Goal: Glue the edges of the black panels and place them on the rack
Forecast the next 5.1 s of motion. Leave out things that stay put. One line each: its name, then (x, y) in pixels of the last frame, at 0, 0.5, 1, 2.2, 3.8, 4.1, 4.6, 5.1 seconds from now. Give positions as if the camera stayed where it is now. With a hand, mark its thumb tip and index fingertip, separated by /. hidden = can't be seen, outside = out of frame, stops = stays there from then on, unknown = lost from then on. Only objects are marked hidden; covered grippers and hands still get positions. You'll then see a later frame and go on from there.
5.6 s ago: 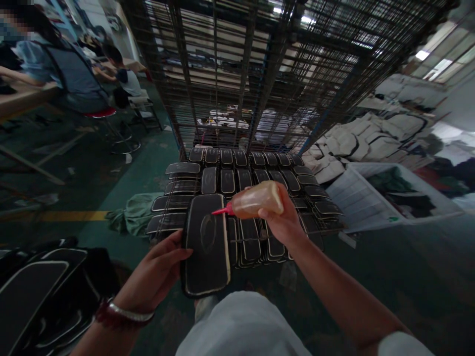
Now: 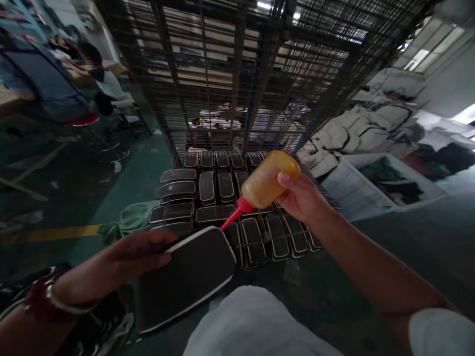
glue squeeze bottle with red nozzle: (268, 181) (287, 188) (301, 201) (281, 219) (272, 236) (279, 219) (247, 237) (241, 237)
black panel with white edging: (186, 278) (205, 283) (205, 269) (201, 266) (196, 231) (195, 224) (193, 215) (201, 224)
left hand: (177, 255)/(189, 250) (194, 260)/(206, 245) (190, 247)/(194, 231) (206, 240)/(199, 226) (177, 233)/(173, 222) unknown
right hand: (279, 175)/(269, 173) (299, 188)/(287, 174) (318, 200)/(299, 184) (291, 218)/(287, 210) (285, 247)/(279, 214) (289, 227)/(287, 198) (260, 228)/(248, 227) (255, 227)/(242, 225)

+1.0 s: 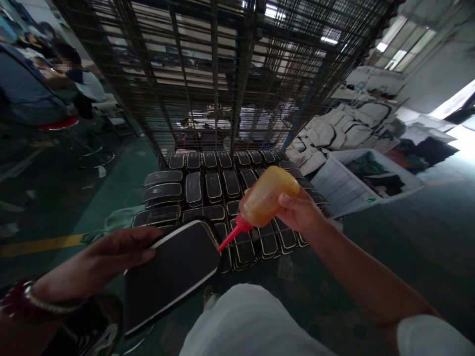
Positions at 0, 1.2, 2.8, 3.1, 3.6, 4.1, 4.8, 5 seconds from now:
glue squeeze bottle with red nozzle: (266, 198) (250, 218) (241, 235) (248, 217) (222, 237) (215, 238) (223, 241) (246, 219)
black panel with white edging: (172, 274) (169, 271) (173, 235) (172, 228) (170, 219) (176, 227) (188, 244) (183, 242)
left hand: (156, 252)/(163, 235) (173, 244)/(170, 230) (151, 238)/(148, 227) unknown
right hand: (279, 196)/(267, 181) (258, 216)/(258, 208) (251, 245)/(251, 212) (255, 225)/(259, 196) (233, 227)/(224, 227) (228, 227)/(218, 225) (233, 226)/(222, 228) (255, 206)/(243, 208)

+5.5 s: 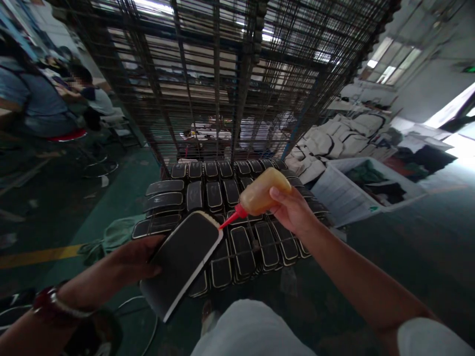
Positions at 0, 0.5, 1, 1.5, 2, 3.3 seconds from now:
glue squeeze bottle with red nozzle: (263, 193) (265, 195) (256, 213) (246, 236) (240, 258) (221, 229)
black panel with white edging: (183, 263) (184, 262) (182, 266) (178, 269) (170, 269) (185, 264)
left hand: (156, 269)/(179, 232) (170, 265)/(181, 236) (177, 259)/(187, 240) (179, 257)/(184, 239) (167, 256)/(171, 240) (177, 266)/(181, 245)
right hand: (271, 189)/(269, 184) (272, 192)/(272, 188) (263, 211)/(262, 206) (255, 240)/(251, 220) (251, 272)/(245, 233) (224, 230)/(226, 214)

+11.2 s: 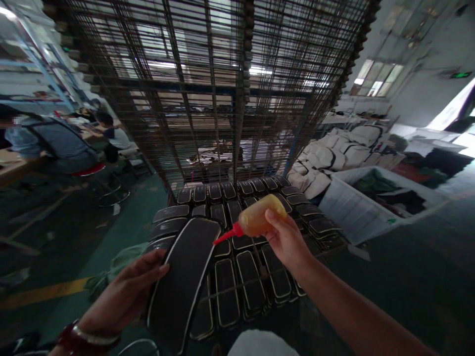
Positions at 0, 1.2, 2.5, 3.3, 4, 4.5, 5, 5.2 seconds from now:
glue squeeze bottle with red nozzle: (260, 217) (234, 260) (233, 245) (202, 279) (223, 269) (243, 252) (262, 213) (262, 217)
black panel with white edging: (183, 280) (169, 274) (170, 265) (176, 269) (183, 274) (191, 267) (186, 284) (184, 286)
left hand: (176, 270)/(173, 256) (162, 259)/(157, 255) (152, 270)/(156, 253) unknown
right hand: (266, 211)/(265, 210) (241, 265)/(240, 232) (237, 255)/(242, 228) (217, 266)/(205, 266) (231, 253)/(218, 257) (251, 236)/(239, 238) (269, 208)/(266, 202) (269, 211)/(266, 205)

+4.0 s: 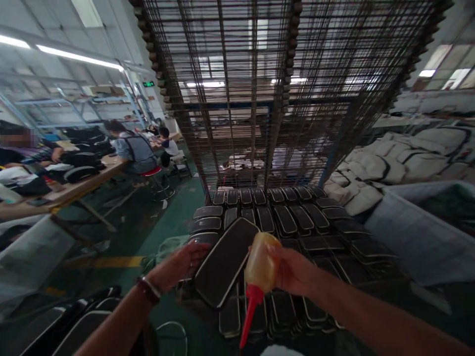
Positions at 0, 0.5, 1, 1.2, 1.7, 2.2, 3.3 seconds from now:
glue squeeze bottle with red nozzle: (262, 264) (281, 252) (302, 217) (302, 221) (300, 228) (286, 244) (277, 267)
black panel with white edging: (226, 262) (233, 258) (227, 272) (226, 273) (228, 277) (224, 278) (213, 263)
left hand: (199, 247)/(208, 243) (228, 252)/(236, 228) (208, 253)/(219, 230) (210, 263)/(225, 236) (223, 271)/(229, 257) (225, 267)/(228, 253) (210, 252)/(213, 243)
right hand: (270, 251)/(257, 254) (290, 238)/(276, 240) (311, 213)/(305, 208) (310, 216)/(306, 210) (307, 224)/(305, 222) (295, 243)/(294, 235) (283, 274)/(281, 250)

